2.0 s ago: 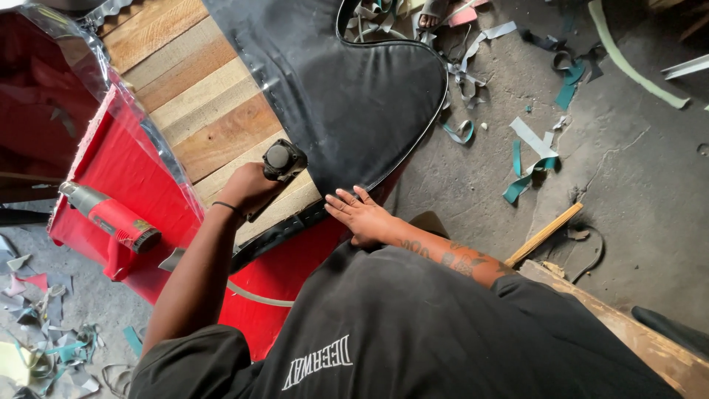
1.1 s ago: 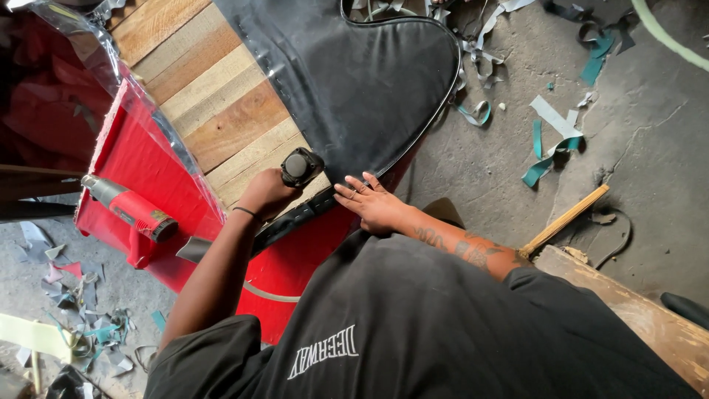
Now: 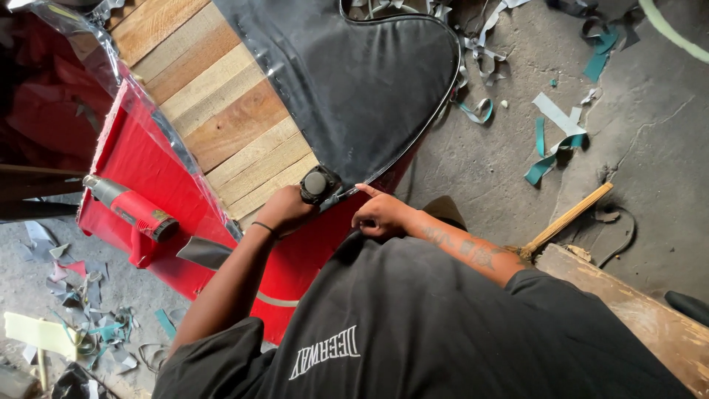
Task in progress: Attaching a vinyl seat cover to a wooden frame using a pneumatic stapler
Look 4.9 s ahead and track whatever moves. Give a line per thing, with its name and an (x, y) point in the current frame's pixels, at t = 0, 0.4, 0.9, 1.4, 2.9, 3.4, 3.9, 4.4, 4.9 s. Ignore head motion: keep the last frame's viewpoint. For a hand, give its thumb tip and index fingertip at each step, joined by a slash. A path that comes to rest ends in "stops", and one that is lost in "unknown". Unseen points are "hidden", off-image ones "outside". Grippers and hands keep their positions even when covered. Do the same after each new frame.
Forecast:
black pneumatic stapler: (312, 192) (316, 198) (319, 203) (280, 224) (238, 275) stops
wooden seat frame with black vinyl cover: (271, 75) (271, 75) (271, 75) (271, 75) (277, 52) (276, 31) (261, 12) (270, 34) (265, 40)
left hand: (317, 206)/(305, 209) (324, 214)/(313, 216) (325, 217)/(315, 220) (289, 235)/(288, 240) (240, 212)/(248, 216) (302, 178)/(282, 195) (373, 172)/(375, 186) (383, 192)/(387, 200) (376, 191)/(379, 198)
right hand: (361, 227)/(353, 226) (390, 204)/(387, 203) (411, 188)/(406, 185) (427, 139)/(416, 149) (437, 54)/(443, 72) (433, 5)/(454, 13) outside (433, 129)/(428, 126) (405, 167)/(401, 169)

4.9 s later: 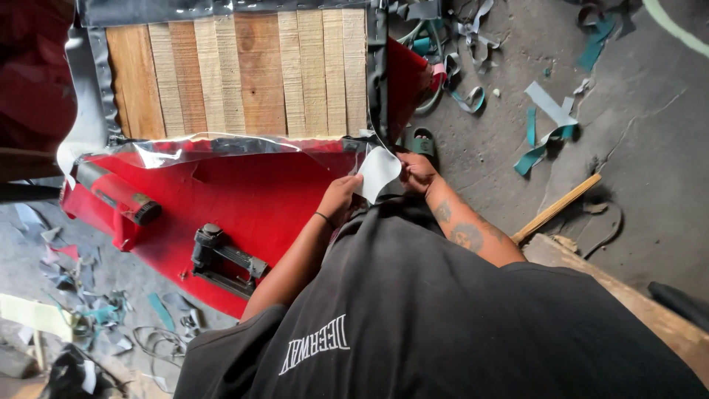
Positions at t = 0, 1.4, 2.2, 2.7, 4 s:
left hand: (365, 177)/(368, 184) (329, 182)/(327, 188) (366, 165)/(362, 160) (378, 152)/(372, 144) (381, 142)/(358, 135)
right hand: (396, 154)/(393, 155) (373, 159)/(374, 161) (369, 167)/(369, 169) (371, 161)/(368, 165) (372, 167)/(373, 172)

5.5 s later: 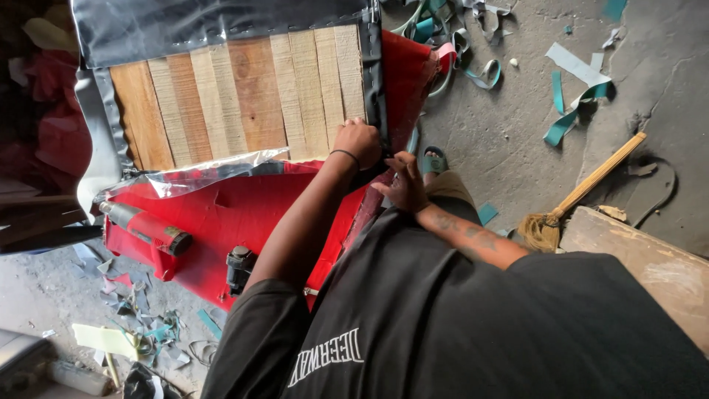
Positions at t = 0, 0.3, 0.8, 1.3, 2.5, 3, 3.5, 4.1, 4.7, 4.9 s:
wooden seat frame with black vinyl cover: (238, 42) (233, 41) (240, 42) (243, 48) (235, 36) (232, 43) (232, 35) (233, 39) (227, 50) (231, 58)
left hand: (379, 145)/(366, 132) (379, 145)/(364, 133) (338, 170)/(331, 156) (376, 144)/(367, 152) (393, 128)/(387, 125) (393, 121)/(388, 116) (396, 118)/(391, 114) (284, 177)/(268, 172) (281, 264)/(240, 281) (276, 260)/(248, 279)
right hand: (374, 181)/(387, 160) (377, 168)/(379, 159) (377, 163)/(377, 157) (383, 161)/(385, 146) (384, 155)/(396, 151) (394, 136)/(401, 139) (378, 135)/(386, 138) (383, 132)/(397, 138) (368, 132)/(393, 128) (368, 132)/(396, 134)

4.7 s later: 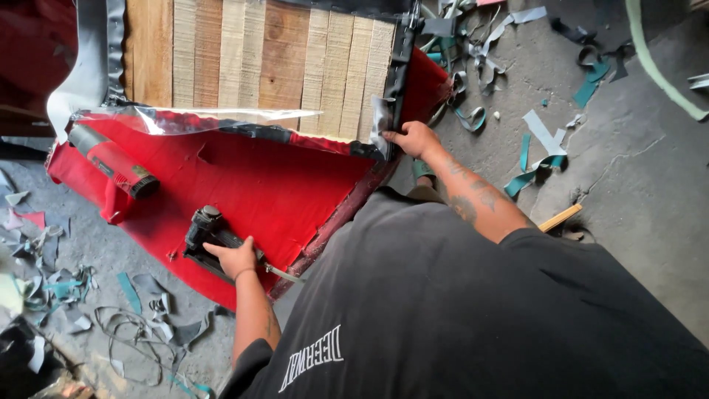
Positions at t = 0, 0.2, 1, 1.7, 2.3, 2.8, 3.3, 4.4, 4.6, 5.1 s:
black pneumatic stapler: (216, 244) (217, 244) (375, 181) (382, 171) (384, 169) (373, 180) (379, 176) (268, 222) (259, 227) (259, 227)
wooden seat frame with black vinyl cover: (271, 11) (275, 20) (278, 38) (275, 41) (277, 35) (276, 25) (280, 22) (262, 12) (265, 10) (256, 8)
left hand: (250, 238)/(202, 245) (246, 233)/(209, 245) (377, 205)/(372, 205) (386, 192)/(380, 197) (386, 191)/(381, 195) (377, 196)/(371, 201) (383, 196)/(374, 199) (291, 219)/(267, 211) (272, 184)/(253, 170) (311, 134)/(308, 115)
right hand: (380, 134)/(399, 138) (381, 134)/(402, 144) (378, 141)/(403, 148) (379, 142)/(399, 152) (379, 140)/(398, 152) (379, 143)/(398, 153) (377, 141)/(396, 151) (348, 134)/(352, 77) (343, 139)/(342, 103) (335, 144)/(341, 128)

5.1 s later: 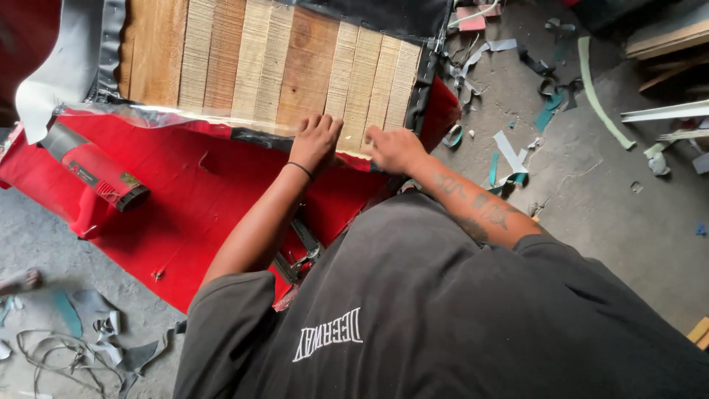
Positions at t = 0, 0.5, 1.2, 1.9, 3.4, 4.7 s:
black pneumatic stapler: (297, 249) (297, 249) (297, 249) (297, 249) (345, 185) (401, 181)
left hand: (339, 144)/(340, 125) (351, 152)/(330, 150) (354, 160)/(335, 151) (329, 166)/(304, 159) (347, 196)/(340, 199) (405, 198)/(395, 203)
right hand: (366, 156)/(371, 141) (353, 169)/(367, 159) (355, 162)/(367, 148) (357, 150)/(368, 142) (363, 139)/(360, 133) (361, 139)/(351, 130)

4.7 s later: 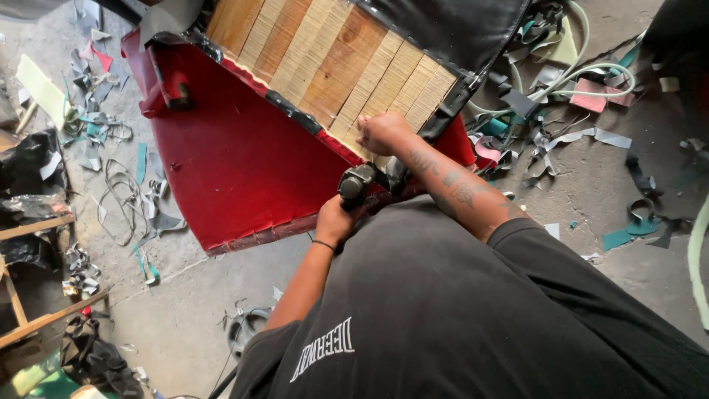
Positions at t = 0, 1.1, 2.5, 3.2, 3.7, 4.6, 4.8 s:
black pneumatic stapler: (357, 188) (248, 199) stops
wooden seat frame with black vinyl cover: (357, 9) (352, 2) (337, 29) (380, 26) (379, 18) (375, 31) (378, 37)
left hand: (360, 207)/(353, 206) (270, 201)/(244, 194) (317, 147)/(316, 149) (383, 156)/(378, 164) (344, 140)/(342, 129) (280, 99)/(268, 113) (306, 143)/(292, 159)
right hand: (358, 139)/(359, 127) (431, 118)/(431, 107) (446, 112)/(456, 122) (439, 184)/(469, 153) (480, 177)/(491, 172) (551, 126)/(550, 145) (589, 48)/(599, 71)

